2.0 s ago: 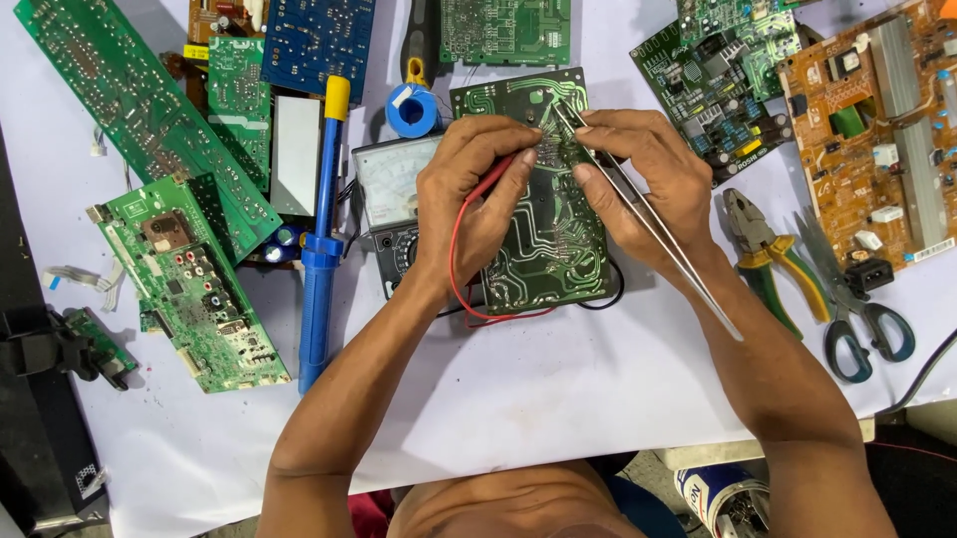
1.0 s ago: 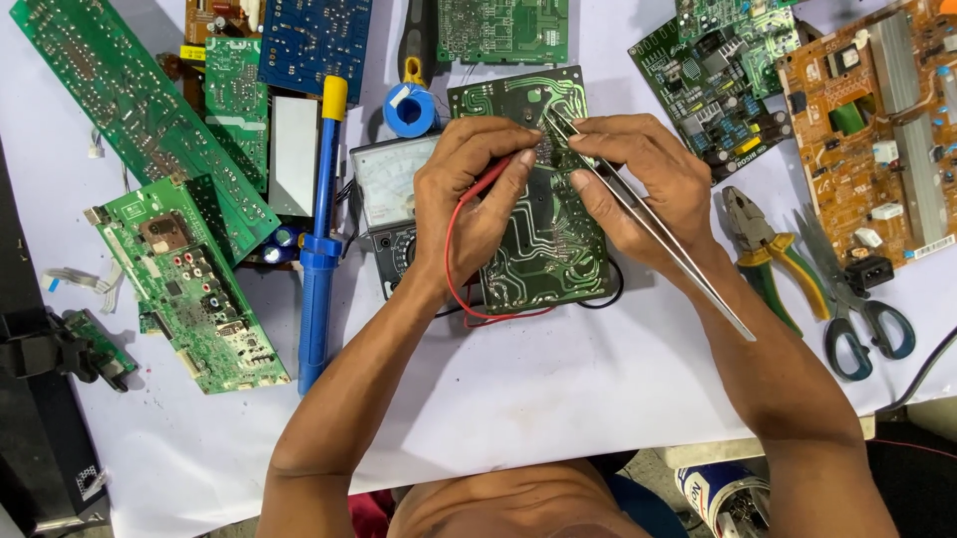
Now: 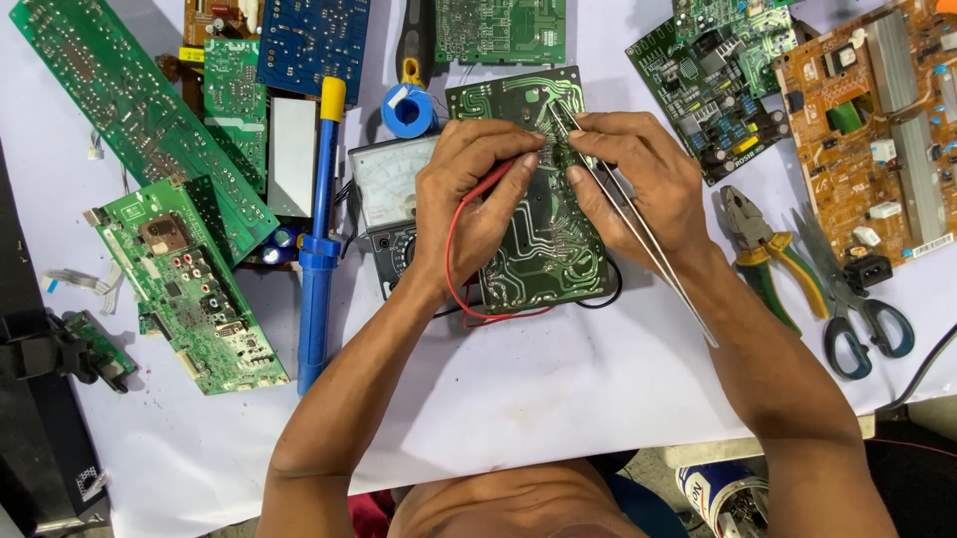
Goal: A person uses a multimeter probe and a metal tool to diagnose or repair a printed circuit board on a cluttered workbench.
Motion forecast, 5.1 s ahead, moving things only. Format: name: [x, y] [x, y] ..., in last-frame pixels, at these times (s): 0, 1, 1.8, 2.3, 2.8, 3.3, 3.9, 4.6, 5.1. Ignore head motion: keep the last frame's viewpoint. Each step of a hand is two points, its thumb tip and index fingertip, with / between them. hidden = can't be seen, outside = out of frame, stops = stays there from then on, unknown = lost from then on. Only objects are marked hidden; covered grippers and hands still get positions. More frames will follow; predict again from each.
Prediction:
long metal tweezers: [636, 224] [663, 236] [647, 247] [640, 245] [642, 244] [642, 252] [639, 243] [657, 240] [658, 253]
right hand: [578, 162]/[575, 142] [580, 170]/[580, 153] [578, 178]/[577, 153] [577, 178]/[575, 150] [573, 184]/[575, 150] [571, 187]/[572, 156] [574, 182]/[575, 150] [586, 179]/[585, 154] [591, 187]/[589, 170]

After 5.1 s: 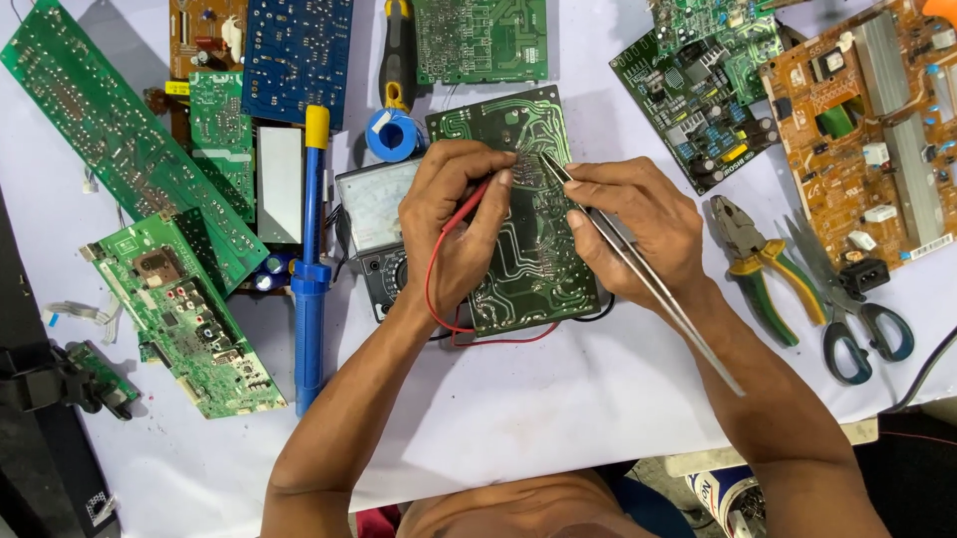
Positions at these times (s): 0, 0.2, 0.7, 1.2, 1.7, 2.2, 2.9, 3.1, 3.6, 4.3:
long metal tweezers: [643, 275] [642, 275] [636, 278] [646, 281] [654, 288] [658, 291] [685, 301] [672, 302] [684, 281] [735, 232]
red multimeter probe: [473, 202] [475, 207] [479, 216] [476, 213] [478, 217] [469, 213] [470, 214] [476, 220] stops
left hand: [505, 173]/[515, 158] [511, 177]/[519, 165] [512, 184]/[521, 176] [510, 181]/[517, 170] [513, 185]/[521, 180] [502, 179]/[510, 170] [504, 182]/[512, 172] [513, 186]/[520, 181] stops
right hand: [574, 210]/[571, 193] [573, 210]/[568, 197] [569, 213]/[565, 196] [570, 217]/[566, 199] [574, 231]/[569, 216] [576, 228]/[573, 218] [588, 238]/[581, 228] [585, 238]/[577, 228] [592, 223]/[588, 213] [612, 206]/[603, 195]

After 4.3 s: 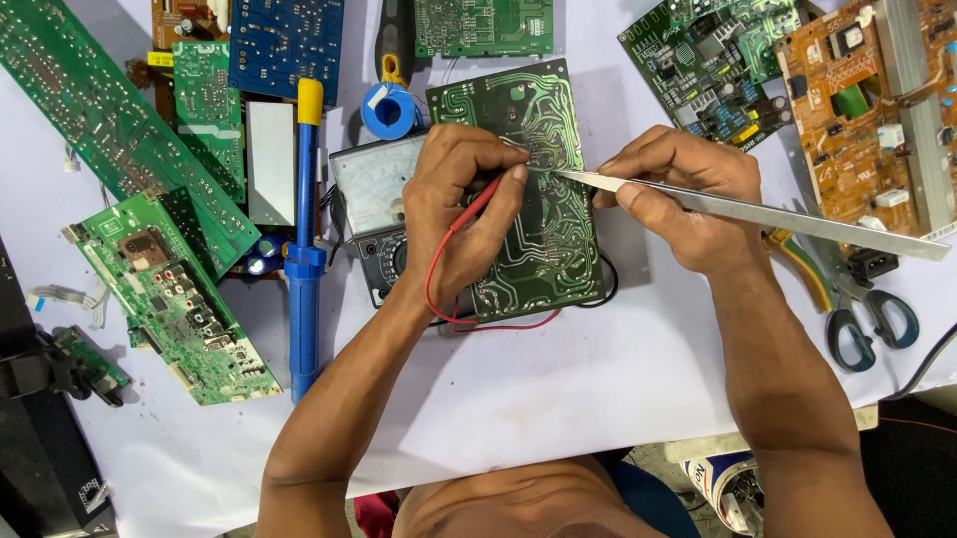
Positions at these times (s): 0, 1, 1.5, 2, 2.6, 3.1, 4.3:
long metal tweezers: [751, 212] [737, 218] [736, 217] [713, 217] [708, 217] [710, 220] [735, 219]
right hand: [621, 185]/[612, 174] [621, 173]/[615, 162] [626, 166]/[619, 155] [609, 169]/[607, 149] [608, 169]/[604, 153] [605, 176]/[601, 160] [615, 170]/[611, 154]

